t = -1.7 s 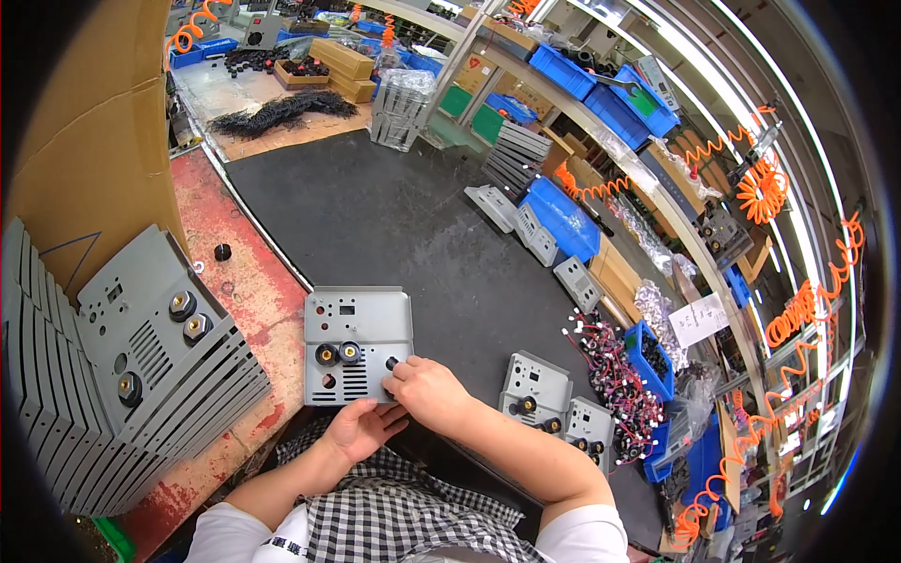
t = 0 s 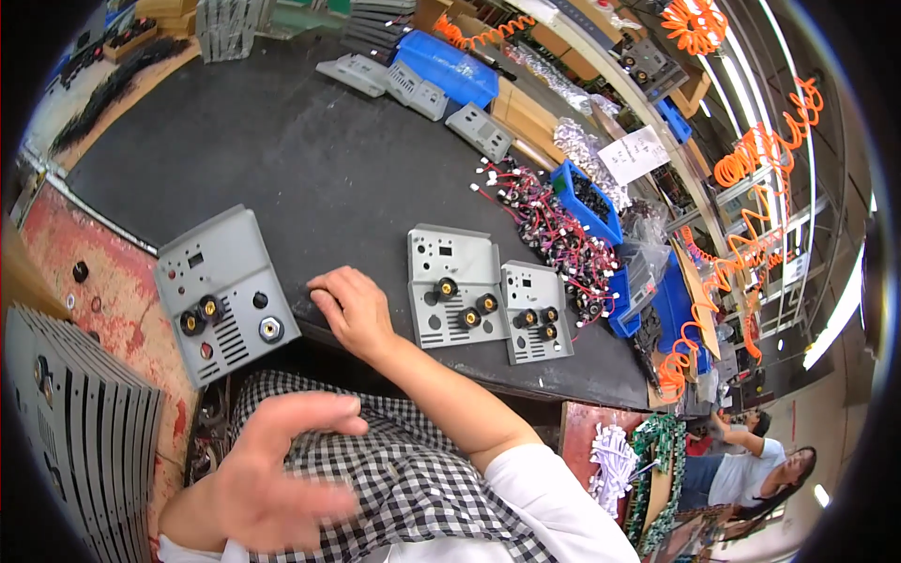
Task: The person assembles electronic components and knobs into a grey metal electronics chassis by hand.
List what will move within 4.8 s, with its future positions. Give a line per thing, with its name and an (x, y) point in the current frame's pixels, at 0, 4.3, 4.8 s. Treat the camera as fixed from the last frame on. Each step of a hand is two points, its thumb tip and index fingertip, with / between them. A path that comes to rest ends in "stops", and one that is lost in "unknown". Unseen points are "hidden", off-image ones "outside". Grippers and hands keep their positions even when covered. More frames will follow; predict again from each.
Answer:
right hand: (318, 292)/(318, 285) (232, 270)/(243, 141) (225, 329)/(214, 298)

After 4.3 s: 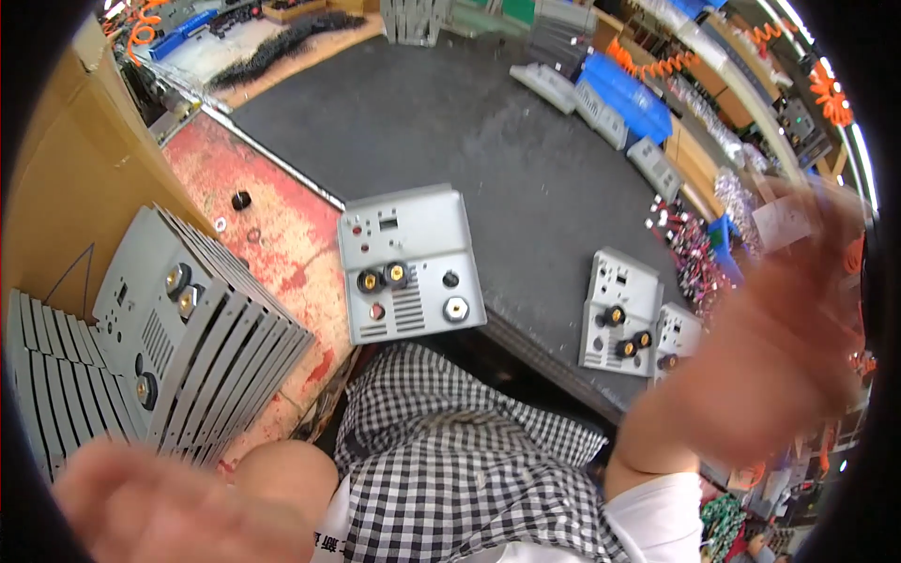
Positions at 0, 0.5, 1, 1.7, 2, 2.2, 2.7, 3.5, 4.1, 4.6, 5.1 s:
grey metal chassis panel: (410, 266) (410, 266) (410, 266) (410, 266) (410, 266) (410, 266) (410, 266) (411, 300) (403, 286) (409, 280) (418, 280)
black knob connector with brass centre: (396, 274) (418, 282) (466, 359) (446, 310) (426, 319) (431, 322) (433, 353) (461, 311) hidden hidden hidden
right hand: (606, 272)/(642, 163) (415, 298)/(413, 266) (481, 341)/(460, 315) (456, 316)/(466, 316) (438, 347)/(446, 304) (450, 360)/(446, 304) (448, 331)/(449, 303) (492, 309)/(484, 290) (448, 322)/(445, 311) (460, 319)/(459, 306) (467, 311)/(457, 301)

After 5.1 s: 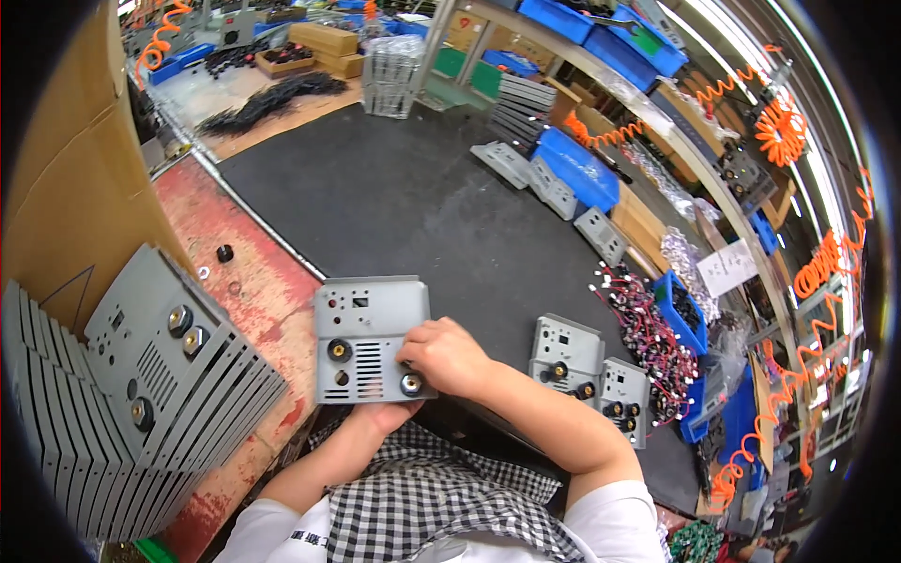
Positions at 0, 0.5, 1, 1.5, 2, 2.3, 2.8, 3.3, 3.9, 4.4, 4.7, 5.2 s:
black knob connector with brass centre: (339, 349) (339, 349) (339, 349) (339, 349) (340, 344) (369, 385) (385, 369) (372, 365) (341, 375) (365, 433) (350, 396) hidden
left hand: (390, 350)/(404, 346) (387, 351)/(403, 345) (386, 352)/(403, 346) (386, 350)/(406, 348) (402, 389)/(414, 394) (379, 401)/(364, 389) (369, 370)/(372, 370) (344, 362)/(356, 348) (328, 374)/(336, 368) (349, 428)/(363, 427) (339, 398)/(355, 390) (347, 418)/(358, 395)
right hand: (414, 367)/(404, 358) (412, 368)/(401, 357) (403, 352)/(418, 340) (407, 355)/(416, 350) (346, 362)/(342, 333) (379, 397)/(364, 362) (391, 378)/(393, 354) (389, 385)/(380, 348) (348, 387)/(337, 358) (364, 378)/(352, 355) (377, 388)/(363, 365) (355, 411)/(347, 397)

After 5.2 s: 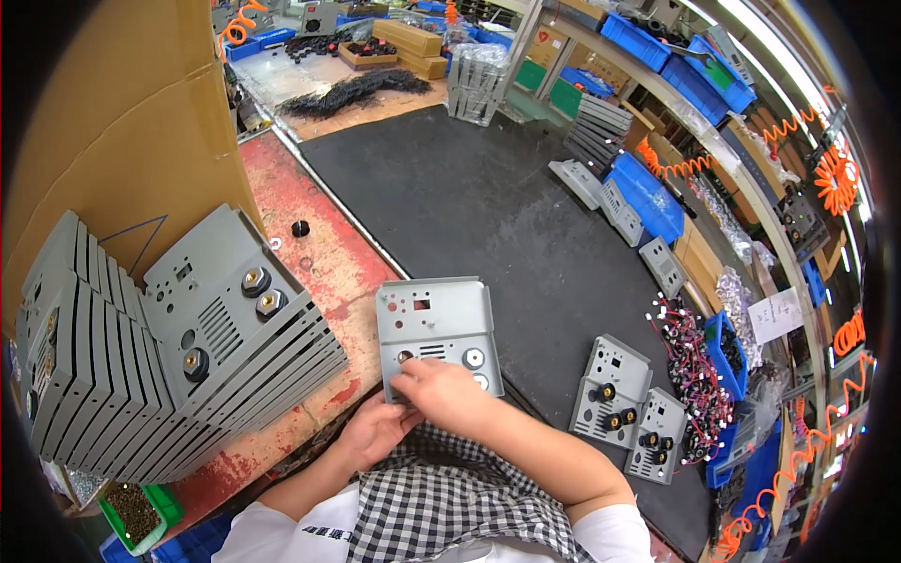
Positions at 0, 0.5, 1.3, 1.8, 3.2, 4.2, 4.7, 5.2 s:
grey metal chassis panel: (438, 339) (447, 340) (445, 341) hidden (434, 320) (211, 296) (198, 275) (198, 275)
black knob connector with brass centre: hidden hidden (401, 397) hidden (174, 342) stops
right hand: (409, 399)/(403, 384) (420, 407)/(407, 387) (420, 408)/(402, 387) (425, 411)/(421, 402) (473, 402)/(469, 392) (297, 356)/(263, 339) (277, 343)/(237, 310) (573, 421)/(589, 401)

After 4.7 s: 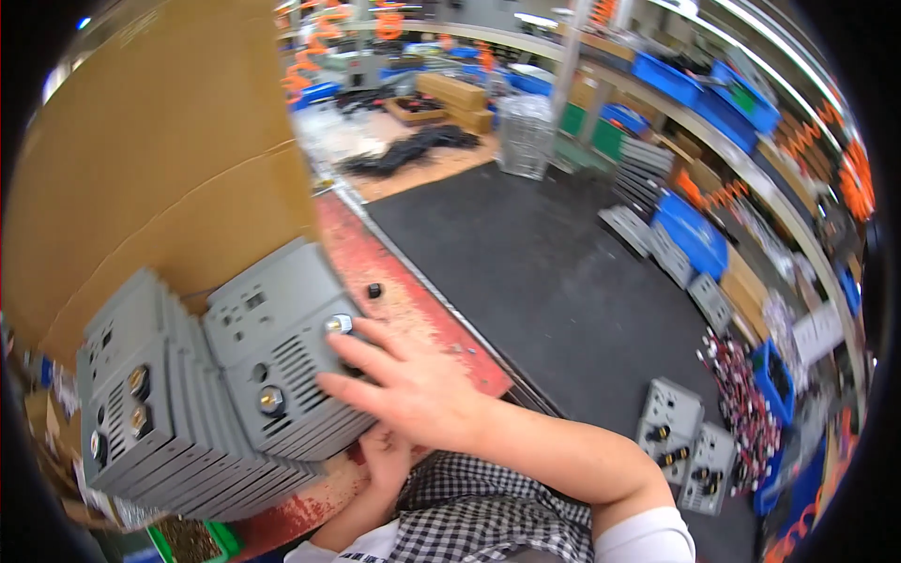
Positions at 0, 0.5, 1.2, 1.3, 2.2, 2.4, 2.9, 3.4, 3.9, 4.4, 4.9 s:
grey metal chassis panel: (670, 429) (684, 424) (617, 409) (614, 407) (512, 384) (509, 383) (513, 380) (502, 377) (514, 379) stops
grey metal chassis panel: (708, 469) (708, 469) (683, 440) (682, 438) (638, 407) (632, 402) (626, 394) stops
black knob connector with brass centre: (536, 403) (536, 403) (536, 403) (536, 403) (536, 403) (536, 403) (536, 403) (536, 403) (542, 422) (548, 425) (545, 433)
small component with red wires and white plug: hidden hidden (723, 490) (723, 490) (723, 490) (723, 490) (732, 471) hidden hidden hidden hidden
left hand: (406, 421)/(411, 417) (396, 417)/(404, 424) (568, 437)/(574, 445) (566, 431)/(573, 442) (467, 412)/(489, 420) (464, 413)/(488, 421) (466, 413)/(496, 420) (467, 413)/(497, 415) (546, 440)/(544, 423) (541, 429)/(550, 426) (535, 436)/(545, 430)
right hand: (371, 404)/(334, 376) (630, 459)/(646, 441) (619, 471)/(631, 462) (616, 471)/(629, 457) (634, 458)/(635, 454) (625, 456)/(638, 441) (723, 476)/(732, 472) (557, 422)/(565, 391) (544, 437)/(548, 404) (558, 432)/(566, 417) (569, 445)/(577, 407)

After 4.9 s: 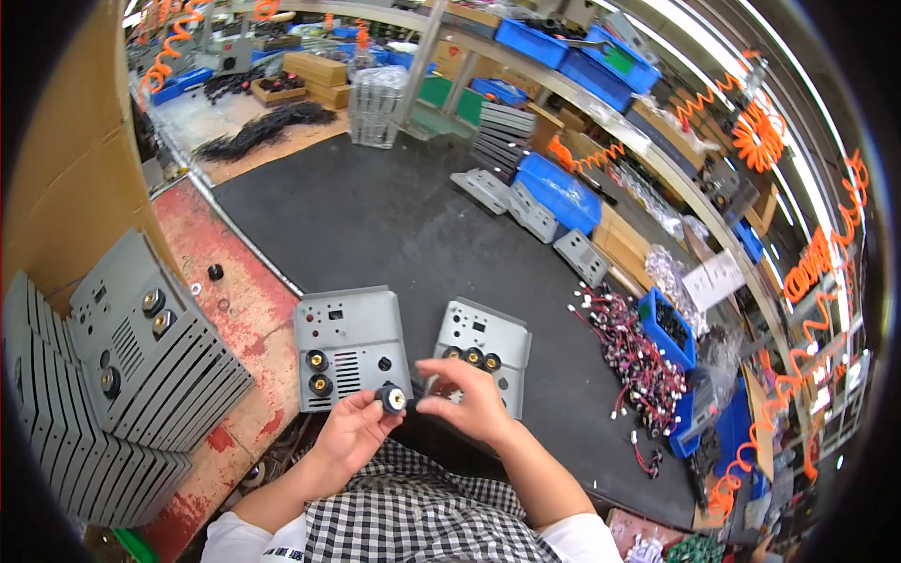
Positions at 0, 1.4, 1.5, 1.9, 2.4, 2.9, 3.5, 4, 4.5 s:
black knob connector with brass centre: (320, 384) (320, 384) (320, 384) (320, 384) (320, 384) (320, 384) (344, 381) (399, 393) (375, 386)
left hand: (378, 403)/(387, 396) (373, 402)/(392, 390) (373, 403)/(392, 388) (374, 403)/(391, 387) (376, 403)/(395, 385) (377, 402)/(396, 384) (371, 436)/(371, 430) (395, 410)/(383, 397) (370, 396)/(372, 395)
right hand: (416, 410)/(416, 368) (397, 395)/(393, 386) (401, 392)/(400, 382) (399, 397)/(387, 382) (389, 370)/(392, 361) (400, 373)/(399, 371) (342, 399)/(334, 367) (405, 385)/(401, 383) (372, 413)/(370, 393)

